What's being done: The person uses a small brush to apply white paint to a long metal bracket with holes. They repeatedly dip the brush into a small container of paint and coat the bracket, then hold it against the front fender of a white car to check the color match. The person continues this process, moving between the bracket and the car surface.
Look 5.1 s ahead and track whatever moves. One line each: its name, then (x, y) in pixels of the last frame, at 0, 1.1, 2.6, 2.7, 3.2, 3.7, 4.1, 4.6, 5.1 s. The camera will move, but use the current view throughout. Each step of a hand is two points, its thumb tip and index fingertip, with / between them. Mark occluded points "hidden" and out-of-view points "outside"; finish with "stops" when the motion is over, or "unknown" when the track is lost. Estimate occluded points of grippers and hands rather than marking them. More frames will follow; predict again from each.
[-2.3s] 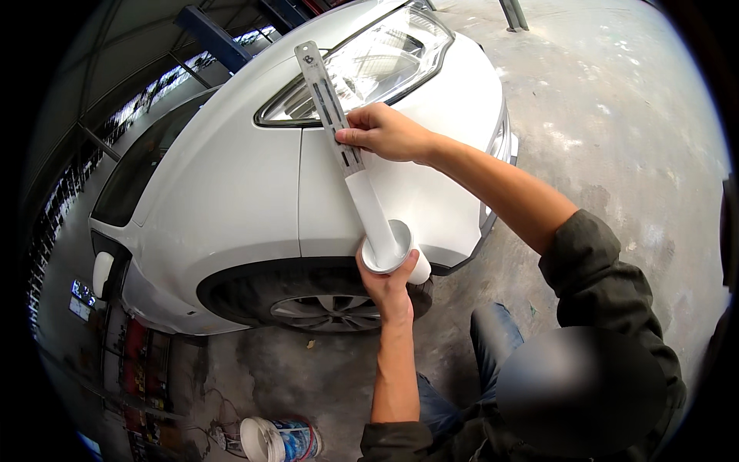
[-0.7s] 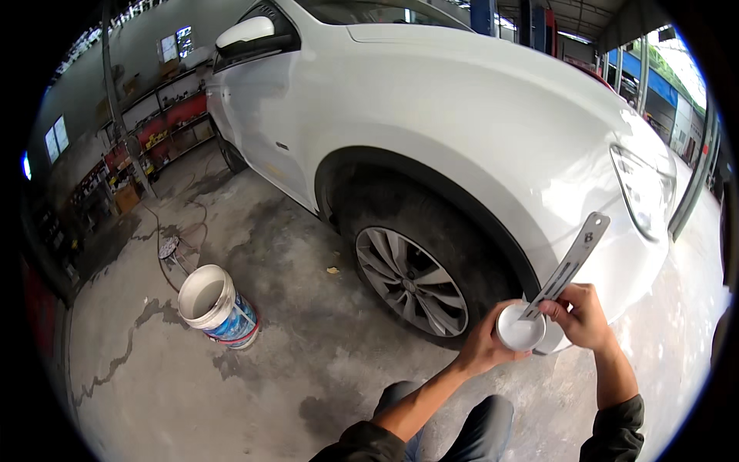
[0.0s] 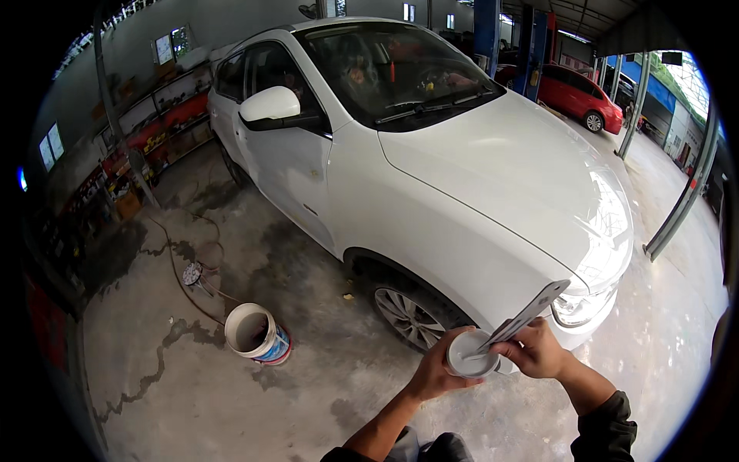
slotted metal paint stirring stick: (520, 320) (330, 138) (361, 114) (362, 111) (355, 94) (336, 90) (329, 101) (344, 96) (351, 92)
small white paint cup: (473, 355) (312, 205) (329, 164) (328, 161) (320, 153) (318, 152) (322, 153) (321, 150) (315, 144)
left hand: (480, 382)/(473, 330) (311, 223)/(319, 192) (323, 173)/(339, 159) (323, 170)/(337, 156) (317, 164)/(327, 145) (317, 161)/(325, 145) (321, 161)/(329, 144) (322, 159)/(327, 142) (316, 153)/(321, 137)
right hand: (493, 351)/(494, 340) (312, 157)/(319, 159) (362, 106)/(362, 118) (365, 100)/(364, 112) (362, 80)/(358, 90) (335, 84)/(340, 95) (321, 112)/(328, 117) (347, 84)/(348, 95) (357, 76)/(356, 86)

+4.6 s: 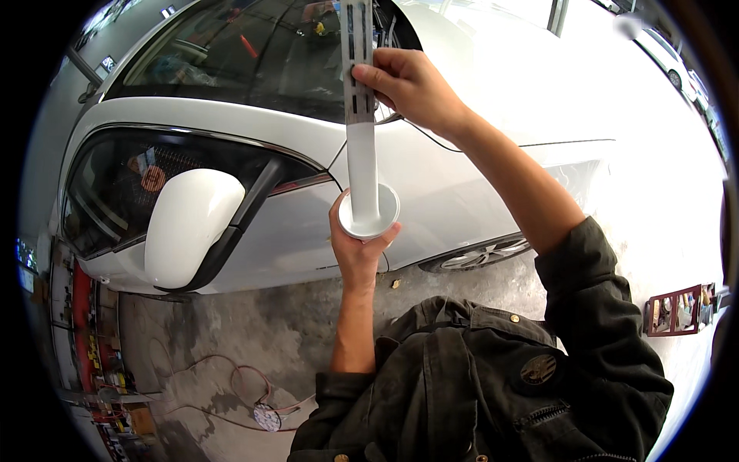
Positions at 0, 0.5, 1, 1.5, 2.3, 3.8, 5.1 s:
slotted metal paint stirring stick: (360, 98) (348, 84) (349, 85) (398, 126) (465, 342) outside hidden
small white paint cup: (368, 211) (359, 214) (362, 213) (419, 217) (480, 286) outside hidden
left hand: (397, 224)/(353, 192) (391, 227)/(344, 194) (394, 228)/(346, 193) (446, 233)/(402, 192) (493, 315)/(465, 287) outside unknown
right hand: (355, 71)/(361, 90) (348, 46)/(347, 66) (344, 57)/(350, 78) (422, 179)/(429, 170) (484, 335)/(482, 315) outside unknown

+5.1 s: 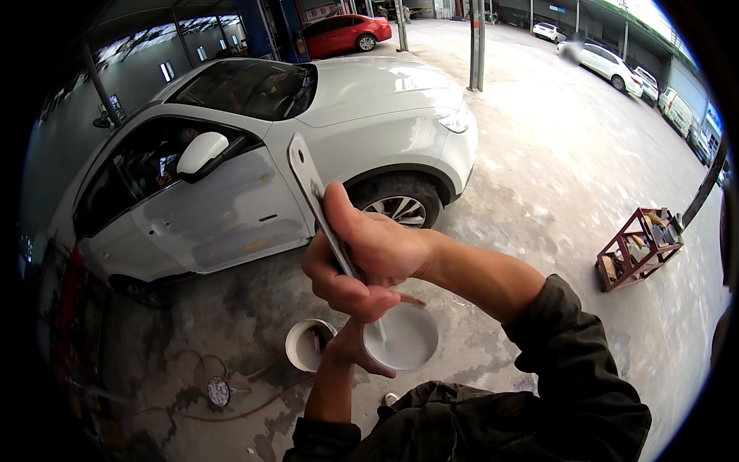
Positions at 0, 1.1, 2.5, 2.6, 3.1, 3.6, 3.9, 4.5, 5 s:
slotted metal paint stirring stick: (335, 240) (325, 216) (359, 279) (361, 261) (360, 215) (369, 211) (358, 222) (389, 189) (398, 185)
small white paint cup: (401, 337) (349, 336) (381, 323) (378, 330) (373, 322) (370, 314) (377, 310) (377, 303) (374, 300)
left hand: (393, 379)/(413, 302) (381, 365)/(335, 312) (413, 345)/(362, 302) (410, 347)/(362, 305) (402, 344)/(356, 297) (399, 334)/(354, 288) (403, 333)/(361, 286) (402, 327)/(360, 281) (401, 323)/(357, 277)
right hand: (338, 162)/(366, 295) (332, 38)/(301, 126) (381, 225)/(365, 286) (372, 225)/(354, 288) (351, 269)/(350, 257) (361, 264)/(362, 255) (354, 282)/(360, 269) (376, 254)/(384, 249) (380, 249)/(376, 242)

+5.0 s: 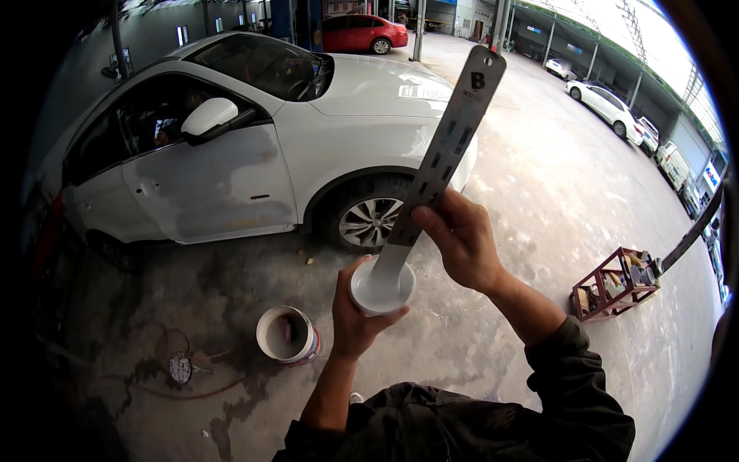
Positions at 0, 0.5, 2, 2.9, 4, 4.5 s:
slotted metal paint stirring stick: (435, 173) (432, 178) (340, 225) (377, 188) (346, 183) (329, 214)
small white paint cup: (382, 285) (379, 288) (371, 320) (360, 293) (374, 287) (394, 327)
left hand: (406, 311)/(367, 260) (403, 311)/(364, 260) (368, 348)/(370, 279) (368, 330)/(363, 259) (395, 311)/(375, 244) (379, 374)/(403, 281)
right hand: (409, 230)/(404, 224) (406, 227)/(402, 224) (370, 309)/(357, 295) (379, 260)/(390, 248) (351, 259)/(345, 249) (365, 317)/(360, 307)

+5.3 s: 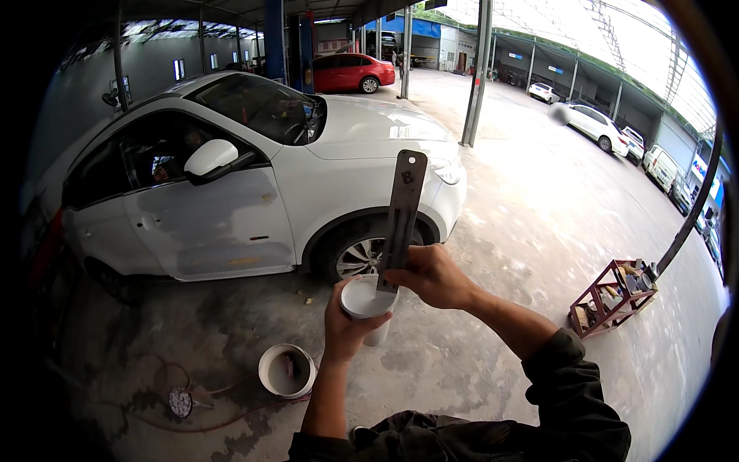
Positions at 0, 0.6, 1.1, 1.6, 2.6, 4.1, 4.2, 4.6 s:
slotted metal paint stirring stick: (400, 229) (382, 235) (409, 217) (411, 213) (451, 227) (486, 149) (485, 146) (464, 147)
small white paint cup: (368, 298) (373, 302) (369, 306) (372, 299) (413, 286) (479, 176) (478, 175) (466, 177)
left hand: (390, 317)/(362, 279) (399, 317)/(362, 281) (393, 323)/(361, 289) (400, 315)/(362, 282) (431, 304)/(404, 272) (489, 179)/(471, 171) (488, 178)/(469, 171) (475, 178)/(456, 174)
right hand: (390, 276)/(388, 272) (374, 276)/(374, 268) (384, 264)/(382, 259) (399, 235)/(395, 233) (434, 256)/(433, 249) (487, 158)/(484, 159) (485, 156)/(483, 157) (466, 153)/(467, 156)

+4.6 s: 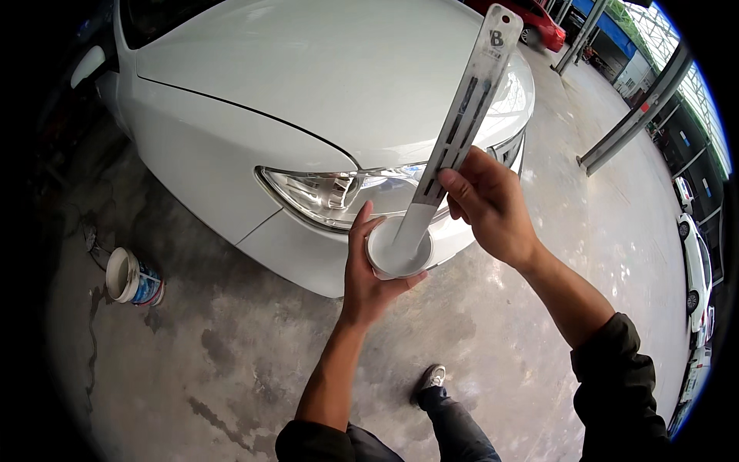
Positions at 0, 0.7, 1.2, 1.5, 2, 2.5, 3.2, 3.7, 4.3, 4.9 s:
slotted metal paint stirring stick: (455, 139) (417, 122) (392, 106) (377, 150) (391, 234) (423, 237) (416, 229) (408, 228) (375, 248) (391, 232)
small white paint cup: (400, 246) (383, 226) (362, 230) (350, 248) (366, 290) (382, 280) (378, 279) (372, 281) (357, 281) (352, 281)
left hand: (424, 276)/(379, 212) (409, 250)/(365, 195) (386, 255)/(341, 208) (376, 272)/(334, 221) (383, 308)/(359, 266) (398, 294)/(377, 263) (394, 291)/(369, 262) (386, 296)/(365, 265) (372, 294)/(354, 262) (366, 297)/(350, 265)
right hand: (443, 171)/(445, 184) (423, 111)/(421, 128) (401, 81)/(396, 101) (380, 138)/(396, 161) (384, 257)/(389, 260) (412, 255)/(415, 257) (425, 221)/(418, 227) (418, 220)/(411, 223) (373, 266)/(380, 263) (401, 222)/(394, 227)

